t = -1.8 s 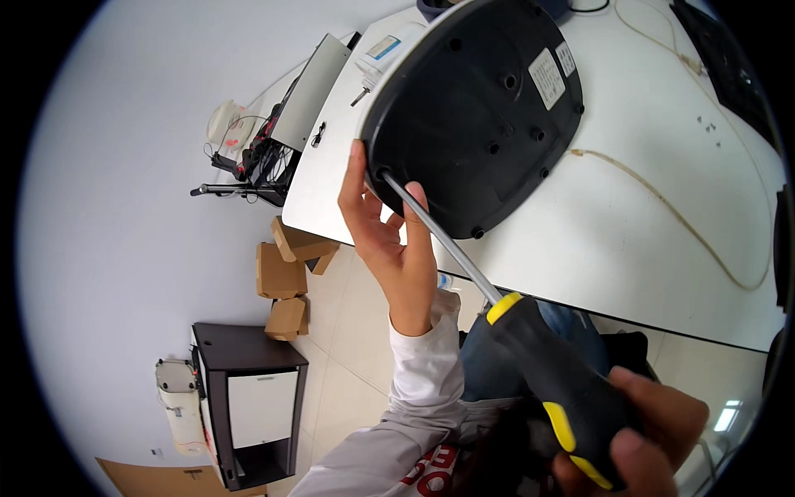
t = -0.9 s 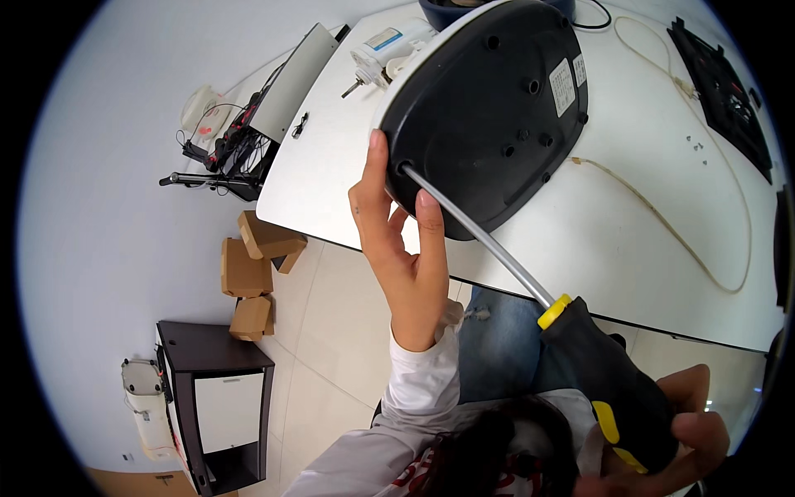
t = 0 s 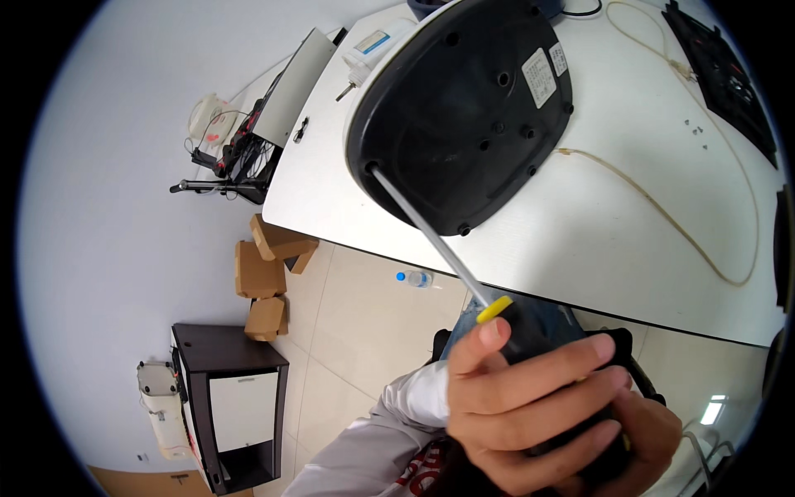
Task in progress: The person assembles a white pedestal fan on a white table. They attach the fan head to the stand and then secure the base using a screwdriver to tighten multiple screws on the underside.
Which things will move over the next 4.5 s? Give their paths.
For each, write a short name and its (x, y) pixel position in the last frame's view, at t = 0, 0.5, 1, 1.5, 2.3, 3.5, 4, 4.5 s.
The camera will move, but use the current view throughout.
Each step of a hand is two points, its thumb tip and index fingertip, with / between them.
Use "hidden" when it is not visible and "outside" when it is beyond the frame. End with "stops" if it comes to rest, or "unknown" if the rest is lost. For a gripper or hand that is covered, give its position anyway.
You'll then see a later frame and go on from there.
black and yellow screwdriver: (507, 326) (475, 342) (501, 327) (509, 320) (492, 325) (476, 327) (487, 330) (490, 325)
left hand: (602, 390)/(596, 424) (574, 403)/(486, 482) (586, 387)/(505, 461) (585, 355)/(535, 419) (591, 339)/(608, 391) (382, 173)/(323, 126) (398, 172)/(324, 122) (395, 175)/(327, 124)
right hand: (550, 436)/(598, 397) (512, 464)/(588, 432) (561, 409)/(609, 421) (535, 422)/(622, 376) (527, 457)/(590, 377) (483, 478)/(590, 397) (497, 490)/(546, 447) (489, 496)/(562, 490)

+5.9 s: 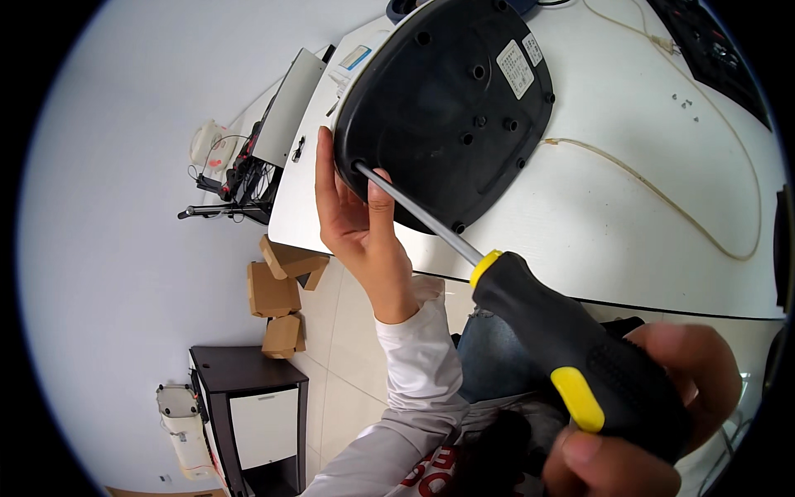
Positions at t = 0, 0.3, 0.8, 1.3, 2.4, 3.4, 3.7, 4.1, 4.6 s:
black and yellow screwdriver: (503, 283) (450, 217) (95, 107) (75, 220) (185, 273) (127, 285) (182, 246) (181, 253) (151, 259)
white fan with black-bottomed base: (445, 114) (419, 90) (385, 72) (356, 91) (355, 98) (366, 96) stops
left hand: (381, 163)/(321, 132) (335, 139)/(287, 119) (283, 109)/(265, 97) (251, 136)/(249, 117) (254, 152)/(249, 131) (263, 147)/(259, 122) stops
right hand: (586, 420)/(657, 361) (598, 362)/(692, 267) unknown

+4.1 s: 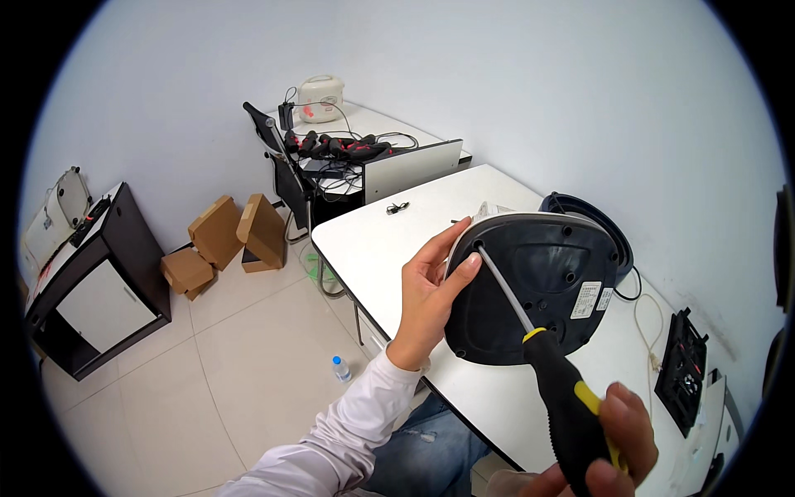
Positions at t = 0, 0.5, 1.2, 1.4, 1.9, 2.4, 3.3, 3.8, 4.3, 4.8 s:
black and yellow screwdriver: (543, 350) (554, 347) (551, 359) (538, 384) (539, 400) (538, 409) (547, 405) (558, 400) (567, 404) (553, 407)
white fan with black-bottomed base: (529, 287) (529, 288) (532, 289) (541, 297) (542, 300) (541, 302) (542, 303) stops
left hand: (480, 257)/(468, 222) (483, 260)/(470, 222) (485, 260)/(471, 223) (500, 272)/(484, 231) (499, 278)/(484, 237) (501, 280)/(484, 240) (501, 283)/(483, 242) (501, 283)/(482, 243) (505, 292)/(486, 251) (502, 291)/(481, 250)
right hand: (550, 463)/(588, 469) (571, 456)/(635, 466) (544, 464)/(644, 402) (525, 455)/(583, 399) (506, 476)/(551, 451) (508, 471)/(550, 453) (520, 483)/(597, 456) (539, 479)/(599, 462) (553, 488)/(608, 467) outside

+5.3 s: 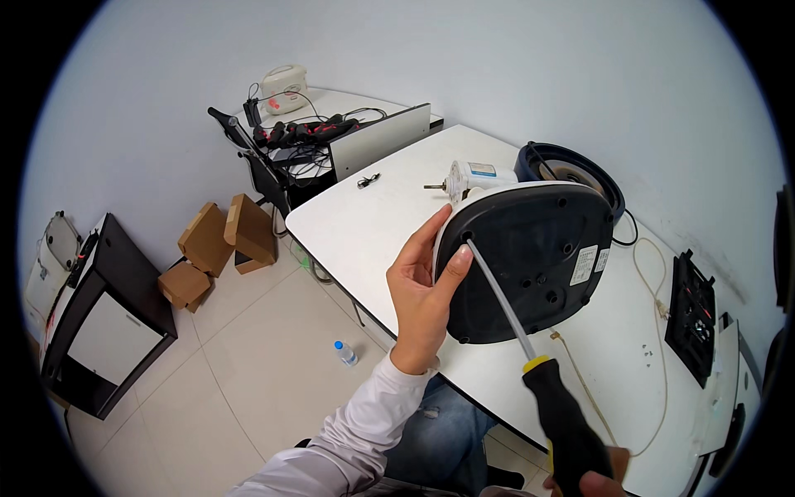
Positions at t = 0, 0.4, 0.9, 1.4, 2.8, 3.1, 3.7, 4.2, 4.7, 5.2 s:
black and yellow screwdriver: (543, 378) (555, 377) (549, 385) (559, 386) (572, 402) (571, 406) (570, 409) (575, 406) (526, 433) (529, 434)
white fan with black-bottomed base: (523, 260) (525, 261) (524, 262) (526, 264) (535, 275) (536, 276) (532, 276) (534, 280) (525, 288) (528, 287)
left hand: (471, 247)/(445, 208) (475, 253)/(447, 209) (476, 255)/(447, 212) (479, 260)/(451, 215) (496, 272)/(467, 225) (501, 275)/(472, 228) (501, 276)/(467, 230) (502, 282)/(469, 235) (485, 299)/(453, 251) (502, 473)/(536, 433)
right hand: (548, 492)/(570, 473) outside/(610, 472) (545, 489)/(606, 471) (554, 483)/(621, 453) (562, 482)/(620, 452) (558, 485)/(611, 471) (559, 489)/(609, 473) (576, 495)/(625, 478) outside outside

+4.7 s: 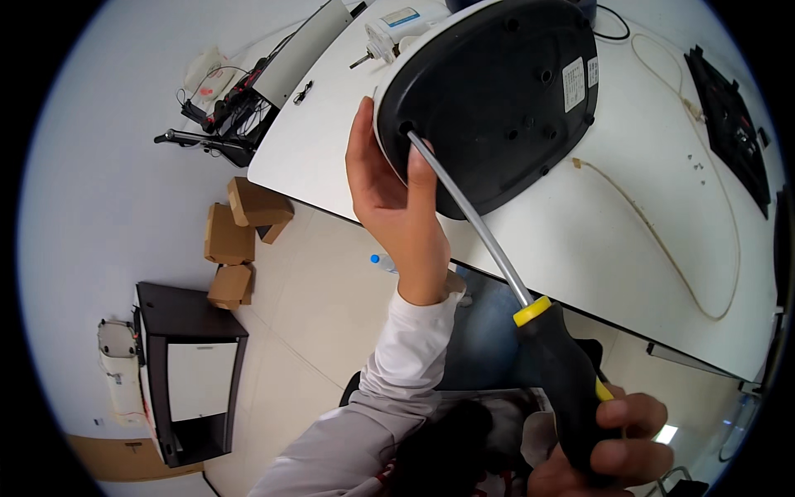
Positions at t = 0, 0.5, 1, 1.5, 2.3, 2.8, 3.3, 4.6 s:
black and yellow screwdriver: (542, 328) (532, 338) (519, 320) (517, 327) (546, 340) (574, 349) (667, 338) (722, 297)
small silver screw: hidden hidden hidden hidden (438, 129) (444, 141) (608, 168) (690, 180)
left hand: (423, 140)/(361, 105) (458, 437)/(556, 326) (513, 428)/(539, 256) (450, 401)/(506, 232) (515, 426)/(535, 249) (575, 413)/(558, 295) (629, 348)/(644, 291) (669, 196)/(688, 168)
right hand: outside/(554, 494) (539, 495)/outside (519, 461)/(589, 453) (511, 477)/(570, 457) (546, 439)/(582, 459) (569, 441)/(630, 397) (654, 386)/(681, 369) (719, 327)/(727, 319)

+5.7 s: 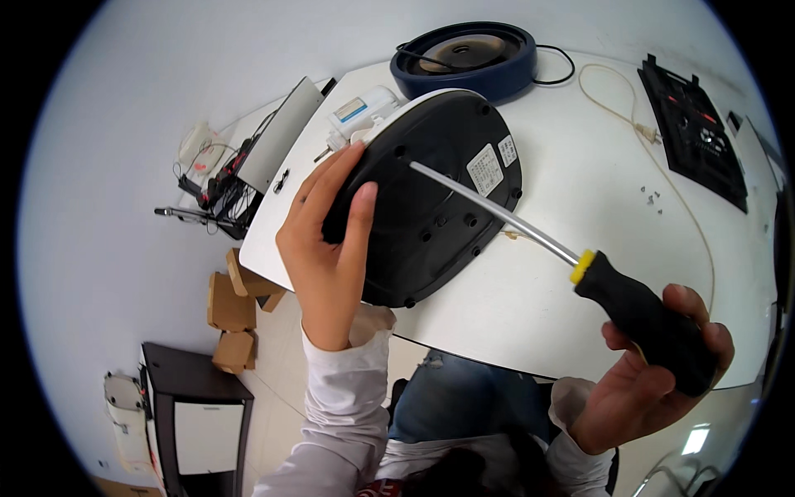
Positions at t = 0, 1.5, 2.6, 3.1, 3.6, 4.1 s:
black and yellow screwdriver: (598, 277) (545, 258) (538, 256) (506, 272) (520, 270) (543, 252)
left hand: (368, 186)/(355, 153) (356, 189)/(345, 158) (452, 348)/(463, 304) (477, 368)/(567, 318) (424, 278)/(407, 266) (375, 178)/(352, 143)
right hand: (651, 388)/(712, 310) (692, 334)/(638, 262) (579, 386)/(587, 390) (523, 345)/(578, 432) (545, 444)/(650, 442) (591, 408)/(679, 383)

